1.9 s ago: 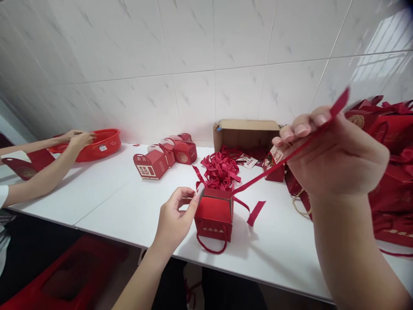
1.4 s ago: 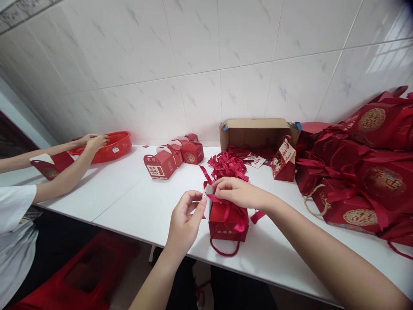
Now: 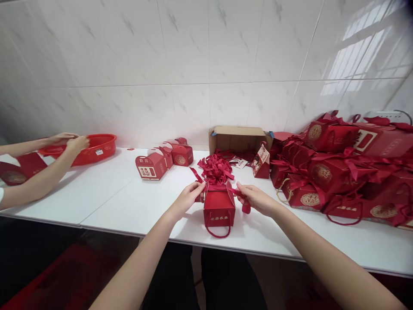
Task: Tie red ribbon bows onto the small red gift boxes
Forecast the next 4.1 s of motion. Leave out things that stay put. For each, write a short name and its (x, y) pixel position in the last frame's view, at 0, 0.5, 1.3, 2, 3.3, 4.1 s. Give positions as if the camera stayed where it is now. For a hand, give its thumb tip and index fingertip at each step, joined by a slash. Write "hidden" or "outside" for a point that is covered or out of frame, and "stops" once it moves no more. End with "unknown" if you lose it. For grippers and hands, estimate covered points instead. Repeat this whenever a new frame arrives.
red satin ribbon: (237, 194) (237, 197) (232, 197) (231, 193) (231, 183) (220, 152)
left hand: (206, 183)/(205, 192) (207, 191)/(194, 202) (206, 195)/(197, 201) (196, 212)/(199, 218) (193, 137)/(193, 136) (225, 154)/(217, 165)
right hand: (236, 184)/(239, 198) (235, 192)/(246, 199) (238, 194)/(251, 201) (246, 207)/(241, 214) (247, 136)/(244, 144) (222, 150)/(218, 153)

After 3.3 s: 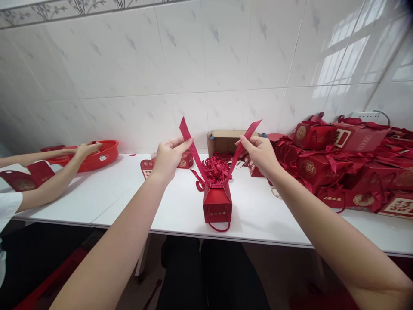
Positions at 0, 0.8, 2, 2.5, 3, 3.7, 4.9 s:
red satin ribbon: (227, 177) (217, 151) (217, 186) (217, 191) (216, 194) (219, 192) (220, 181)
left hand: (194, 139)/(194, 139) (221, 152)/(214, 162) (166, 208)/(169, 196) (193, 196)/(193, 194) (210, 193)/(205, 189) (212, 194)/(210, 196) (218, 182)/(215, 175)
right hand: (238, 137)/(237, 145) (218, 149)/(215, 152) (267, 185)/(263, 184) (239, 190)/(235, 180) (218, 195)/(218, 183) (230, 190)/(236, 199) (222, 186)/(217, 185)

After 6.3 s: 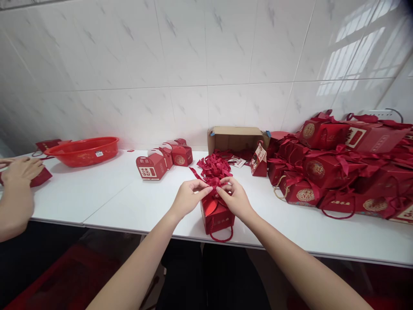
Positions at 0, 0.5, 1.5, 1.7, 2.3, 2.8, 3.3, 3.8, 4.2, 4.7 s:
red satin ribbon: (215, 189) (218, 193) (217, 193) (218, 189) (222, 195) (222, 198) stops
left hand: (213, 189)/(211, 192) (215, 196)/(212, 196) (214, 194)/(213, 191) (215, 190)/(214, 186) (217, 193)/(219, 194) (216, 194)/(220, 197) (212, 194)/(215, 196) (211, 195)/(212, 194) (211, 197)/(214, 198) (220, 198)/(214, 203)
right hand: (216, 187)/(220, 187) (221, 187)/(223, 186) (219, 196)/(217, 199) (219, 193)/(215, 198) (231, 194)/(225, 190) (224, 198)/(223, 189) (230, 197)/(214, 199) (229, 204)/(216, 208) stops

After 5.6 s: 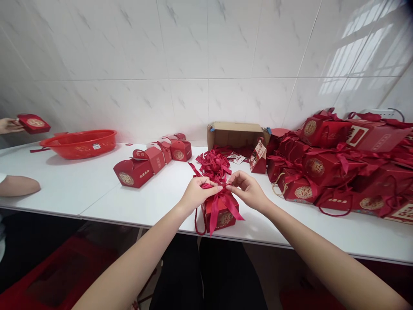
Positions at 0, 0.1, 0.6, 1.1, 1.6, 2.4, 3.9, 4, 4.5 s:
red gift box with cord handle: (220, 213) (220, 213) (221, 218) (221, 217) (220, 214) (354, 123) hidden hidden hidden
red satin ribbon: (223, 191) (223, 192) (224, 196) (224, 195) (221, 193) (380, 103) hidden hidden hidden
red satin ribbon: hidden hidden hidden hidden hidden hidden (197, 159) (198, 158) (204, 168)
left hand: (223, 188)/(213, 192) (223, 189)/(213, 193) (223, 198)/(219, 192) (225, 197)/(220, 197) (216, 188)/(213, 175) (187, 193)/(182, 187) (187, 195)/(183, 188) (187, 193)/(183, 186) (190, 155)/(203, 164)
right hand: (227, 187)/(231, 184) (228, 187)/(232, 184) (232, 186)/(234, 183) (230, 190)/(235, 187) (243, 205)/(230, 176) (340, 136)/(381, 115) (195, 145)/(194, 151) (195, 143)/(195, 150) (196, 163)/(206, 170)

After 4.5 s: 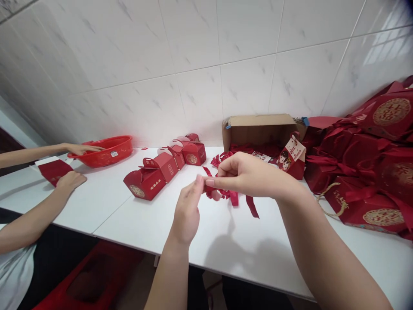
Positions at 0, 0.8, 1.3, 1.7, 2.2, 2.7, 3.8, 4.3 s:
red gift box with rounded flaps: (145, 182) (145, 182) (145, 182) (145, 182) (147, 179) (203, 220) (211, 222) (208, 221)
red satin ribbon: (223, 191) (244, 169) (257, 160) (267, 164) (279, 168) (262, 198) (246, 210) (232, 211)
left hand: (201, 173)/(221, 181) (205, 210)/(207, 223) (206, 220)/(205, 231) unknown
right hand: (211, 187)/(226, 195) (304, 93)/(285, 131) (321, 100)/(326, 85) unknown

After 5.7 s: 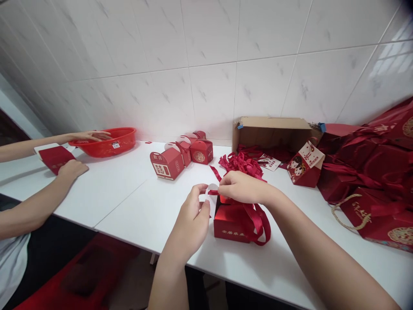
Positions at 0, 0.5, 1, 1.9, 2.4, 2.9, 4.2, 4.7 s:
red gift box with rounded flaps: (232, 220) (237, 221) (239, 222) (243, 219) (243, 219) (242, 221) (242, 228) (242, 228)
red satin ribbon: (257, 220) (258, 219) (255, 222) (271, 215) (246, 195) (239, 196) (217, 206) (220, 203)
left hand: (209, 198)/(210, 188) (216, 201)/(218, 190) (212, 193)/(212, 203) (216, 193)/(216, 194) (218, 194)/(215, 196) (212, 199)/(205, 212) (216, 229)/(214, 212) (178, 194)/(182, 189)
right hand: (218, 191)/(235, 193) (218, 194)/(234, 195) (220, 197)/(235, 196) (268, 207)/(261, 197) (270, 197)/(263, 198) (265, 197)/(282, 202) (266, 225)/(258, 207) (296, 191)/(299, 194)

